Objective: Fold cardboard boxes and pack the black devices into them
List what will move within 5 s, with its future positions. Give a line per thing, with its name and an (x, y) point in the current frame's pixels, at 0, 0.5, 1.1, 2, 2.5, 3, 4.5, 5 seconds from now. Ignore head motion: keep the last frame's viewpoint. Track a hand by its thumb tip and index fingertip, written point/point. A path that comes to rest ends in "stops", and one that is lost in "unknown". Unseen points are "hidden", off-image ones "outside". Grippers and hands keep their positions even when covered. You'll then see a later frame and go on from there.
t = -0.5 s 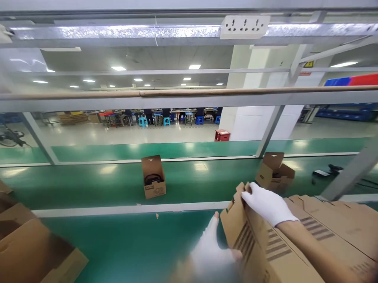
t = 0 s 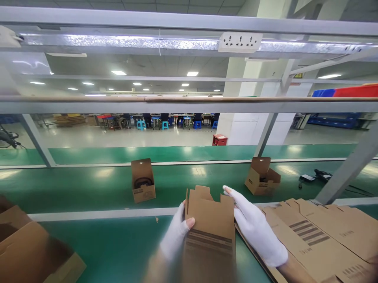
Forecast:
brown cardboard box: (209, 236) (202, 231) (208, 232) (216, 257) (213, 241) (190, 221) hidden (172, 205)
black device with cable: (322, 175) (322, 175) (322, 175) (322, 175) (322, 175) (322, 175) hidden (236, 178)
left hand: (193, 219)/(195, 198) (195, 227)/(193, 202) (212, 273)/(204, 229) outside/(216, 254) (200, 246)/(196, 219) (176, 204)/(172, 195) unknown
right hand: (235, 206)/(225, 192) (214, 234)/(208, 211) (226, 238)/(218, 231) (232, 262)/(214, 234) (228, 227)/(219, 213) (221, 240)/(207, 233) unknown

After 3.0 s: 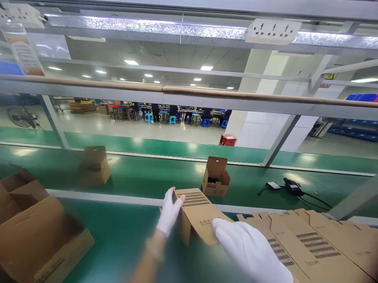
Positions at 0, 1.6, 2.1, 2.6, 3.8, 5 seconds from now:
brown cardboard box: (196, 216) hidden (178, 198) (178, 198) (178, 198) (191, 210)
black device with cable: (293, 188) hidden (245, 179) (197, 203) (199, 207) (181, 225)

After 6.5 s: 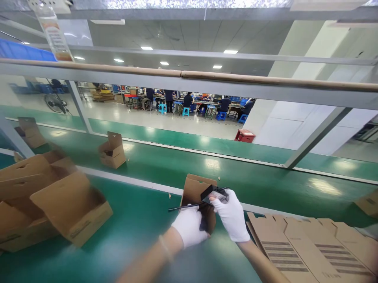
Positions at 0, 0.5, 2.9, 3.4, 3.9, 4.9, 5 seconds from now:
brown cardboard box: (198, 203) (197, 200) (193, 159) stops
black device with cable: (207, 208) (207, 197) (196, 160) stops
brown cardboard box: (282, 250) (282, 250) (294, 256) (287, 249) (266, 236) (217, 206) (219, 206)
left hand: (211, 236)/(203, 223) (209, 234)/(201, 220) (240, 252)/(242, 227) (193, 229)/(188, 203) (228, 243)/(220, 200) (215, 208)/(211, 182) (215, 209)/(210, 182)
right hand: (210, 196)/(218, 194) (221, 189)/(225, 188) (300, 220)/(302, 228) unknown

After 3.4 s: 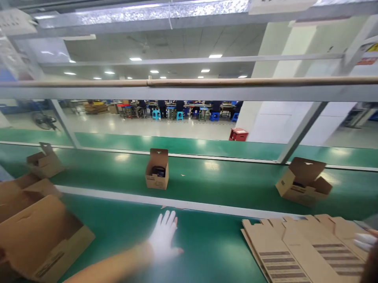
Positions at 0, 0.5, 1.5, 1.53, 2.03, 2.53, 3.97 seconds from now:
brown cardboard box: (281, 255) (254, 243) (200, 216) (202, 217) (206, 222) (219, 249) (199, 229)
left hand: (183, 244)/(178, 214) (214, 260)/(207, 208) (190, 224)/(191, 192) (190, 224)/(191, 192) (202, 259)/(202, 217) outside/(209, 235) (187, 211)/(185, 189)

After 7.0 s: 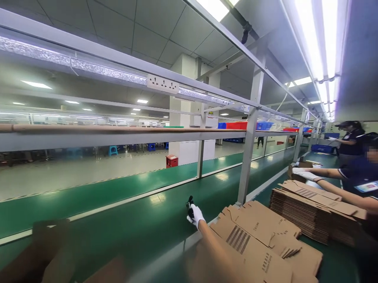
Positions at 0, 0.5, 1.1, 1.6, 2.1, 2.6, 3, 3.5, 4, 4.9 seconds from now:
brown cardboard box: (106, 274) (106, 274) (106, 274) (106, 274) outside outside outside outside outside outside
black device with cable: (191, 208) outside hidden hidden hidden hidden hidden outside hidden hidden
right hand: (186, 206)/(187, 208) outside/(139, 277) unknown

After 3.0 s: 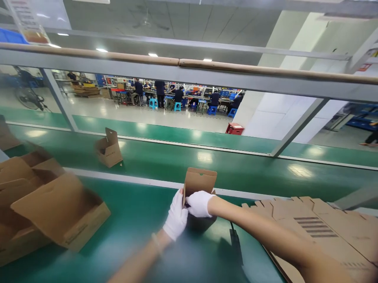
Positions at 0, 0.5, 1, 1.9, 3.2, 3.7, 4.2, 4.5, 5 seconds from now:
brown cardboard box: (199, 199) (200, 197) (201, 199) (198, 197) (213, 160) (213, 156) stops
black device with cable: (192, 206) (235, 220) (254, 210) (196, 200) (216, 159) (210, 156) stops
brown cardboard box: (278, 244) (278, 244) (278, 244) (278, 244) (275, 233) (274, 232) (254, 216) (238, 207) (230, 199)
left hand: (183, 208)/(181, 191) (214, 230)/(209, 195) (209, 227)/(204, 214) (187, 224)/(184, 203) (208, 183)/(198, 174) (224, 196)/(213, 180) (258, 243)/(238, 195) (230, 200)/(218, 177) (232, 202)/(217, 177)
right hand: (191, 211)/(192, 208) (234, 259)/(228, 247) (240, 201)/(233, 206) (207, 209)/(198, 204) (274, 207)/(279, 207) (280, 205)/(280, 205) (273, 190)/(270, 172) (271, 189)/(263, 176) (238, 203)/(237, 193)

